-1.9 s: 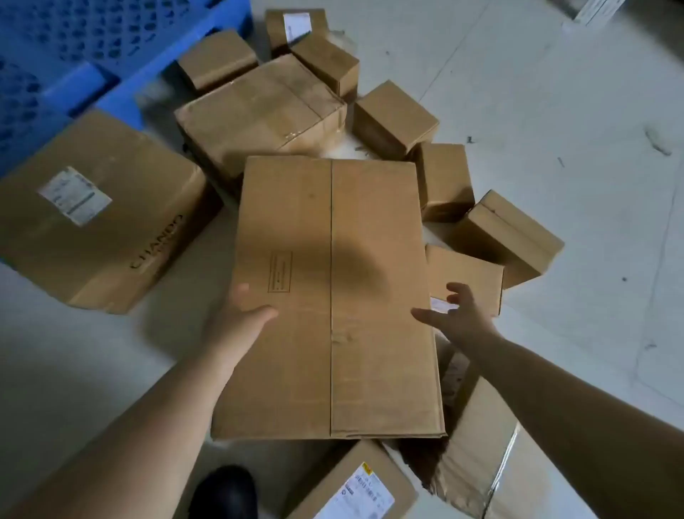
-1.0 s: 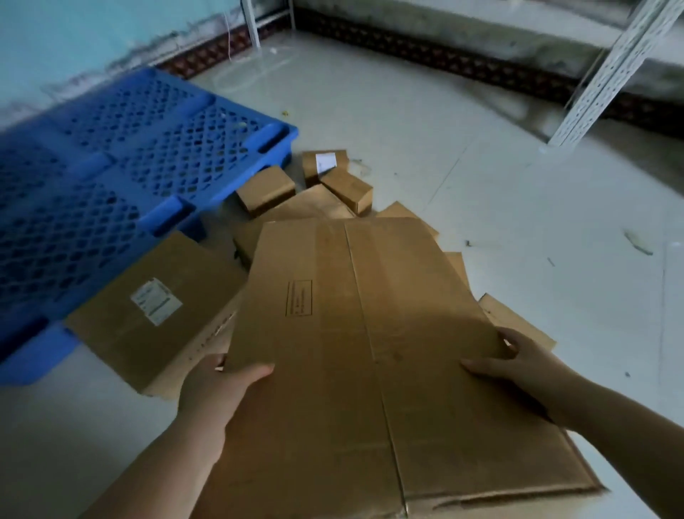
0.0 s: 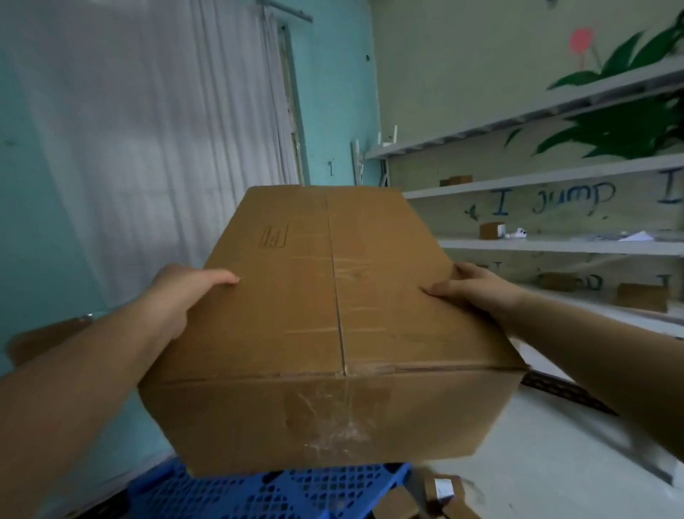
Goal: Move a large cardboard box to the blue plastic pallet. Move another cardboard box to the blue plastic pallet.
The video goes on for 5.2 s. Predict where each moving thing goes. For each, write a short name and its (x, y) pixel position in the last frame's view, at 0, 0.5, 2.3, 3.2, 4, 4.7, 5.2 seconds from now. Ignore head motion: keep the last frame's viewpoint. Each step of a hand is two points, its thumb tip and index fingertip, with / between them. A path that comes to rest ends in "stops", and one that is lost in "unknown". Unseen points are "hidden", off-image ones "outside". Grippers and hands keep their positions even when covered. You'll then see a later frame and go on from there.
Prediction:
large taped cardboard box: (337, 321) (246, 294) (240, 408) (251, 508) (247, 504) stops
left hand: (247, 273)/(225, 282) (144, 256)/(125, 265) (203, 388)/(194, 398) outside/(244, 513) outside outside unknown
right hand: (423, 288)/(441, 270) (293, 243)/(322, 232) (264, 361)/(266, 353) outside/(258, 501) outside/(290, 502) outside unknown

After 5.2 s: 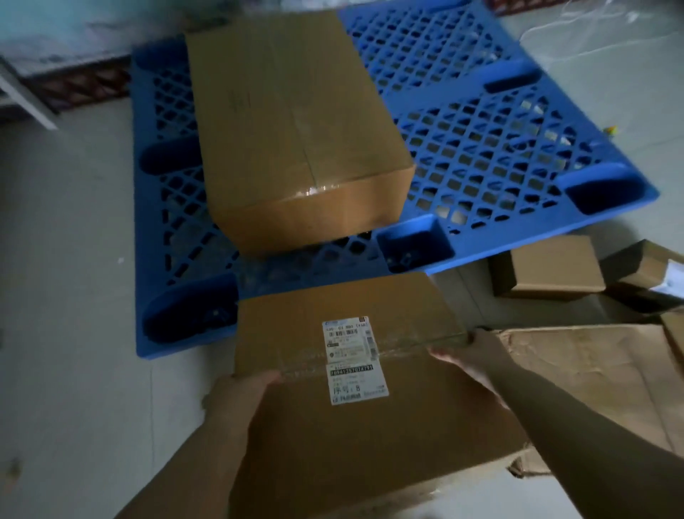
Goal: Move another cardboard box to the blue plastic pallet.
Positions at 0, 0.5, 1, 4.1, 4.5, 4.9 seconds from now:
CHANDO cardboard box with white label: (355, 305) outside hidden (433, 66) (427, 134) (411, 145)

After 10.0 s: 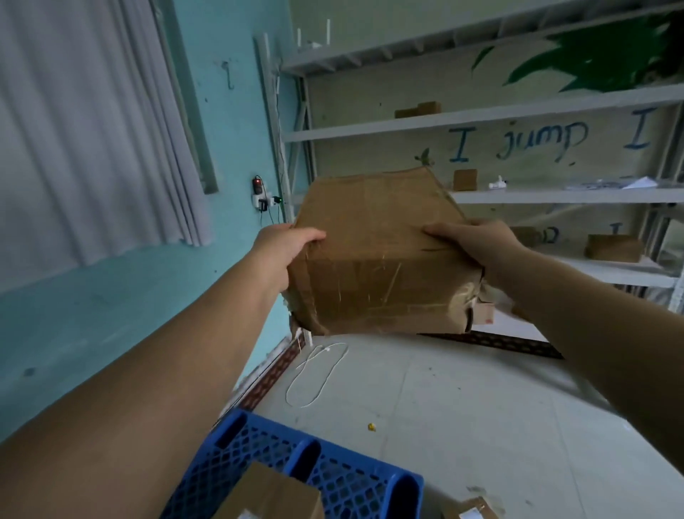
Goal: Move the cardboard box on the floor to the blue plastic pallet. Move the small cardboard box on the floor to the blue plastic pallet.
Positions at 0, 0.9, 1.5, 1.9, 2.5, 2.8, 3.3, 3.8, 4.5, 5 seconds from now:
worn, creased medium cardboard box: (383, 251) (342, 345) (363, 512) outside outside stops
left hand: (328, 230)/(316, 233) (315, 353)/(296, 343) outside/(311, 506) outside outside (241, 483)/(225, 479) (345, 357)/(327, 336) (570, 366)/(539, 339) (459, 411)/(435, 396) outside/(401, 518)
right hand: (417, 224)/(445, 235) (369, 332)/(380, 331) outside outside outside (287, 449)/(294, 409) (411, 335)/(427, 306) (642, 367)/(659, 339) (500, 438)/(496, 400) (467, 514)/(457, 487)

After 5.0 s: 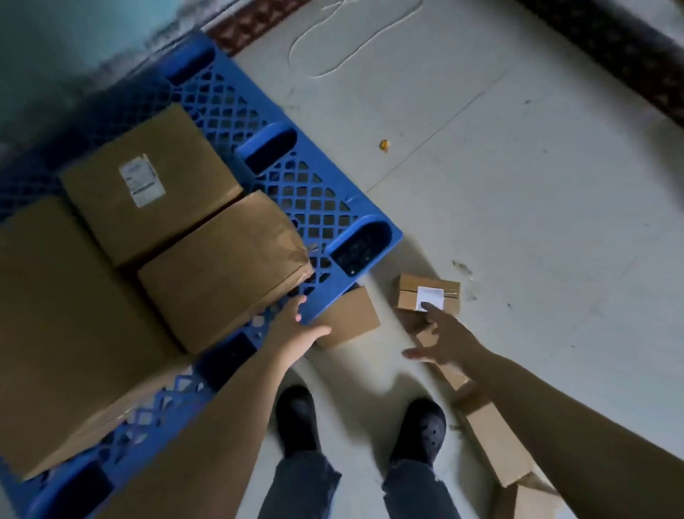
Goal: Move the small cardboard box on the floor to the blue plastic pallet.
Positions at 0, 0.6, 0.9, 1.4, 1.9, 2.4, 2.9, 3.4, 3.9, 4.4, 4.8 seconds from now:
small plain cardboard box: (347, 317) (347, 317) (350, 322) (358, 250) hidden hidden hidden hidden outside (9, 179) (74, 218)
left hand: (329, 325)/(308, 295) (328, 335)/(306, 337) (338, 337)/(329, 336) (321, 283)/(297, 273) unknown
right hand: (398, 352)/(418, 303) (357, 327)/(379, 308) (365, 323)/(381, 315) (389, 246)/(411, 239) unknown

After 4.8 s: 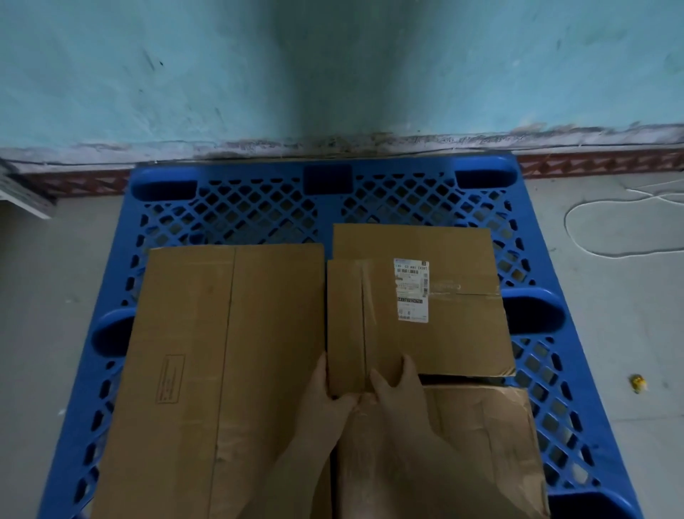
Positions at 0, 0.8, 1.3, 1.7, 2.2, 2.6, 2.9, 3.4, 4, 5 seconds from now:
small plain cardboard box: (363, 326) (378, 357) stops

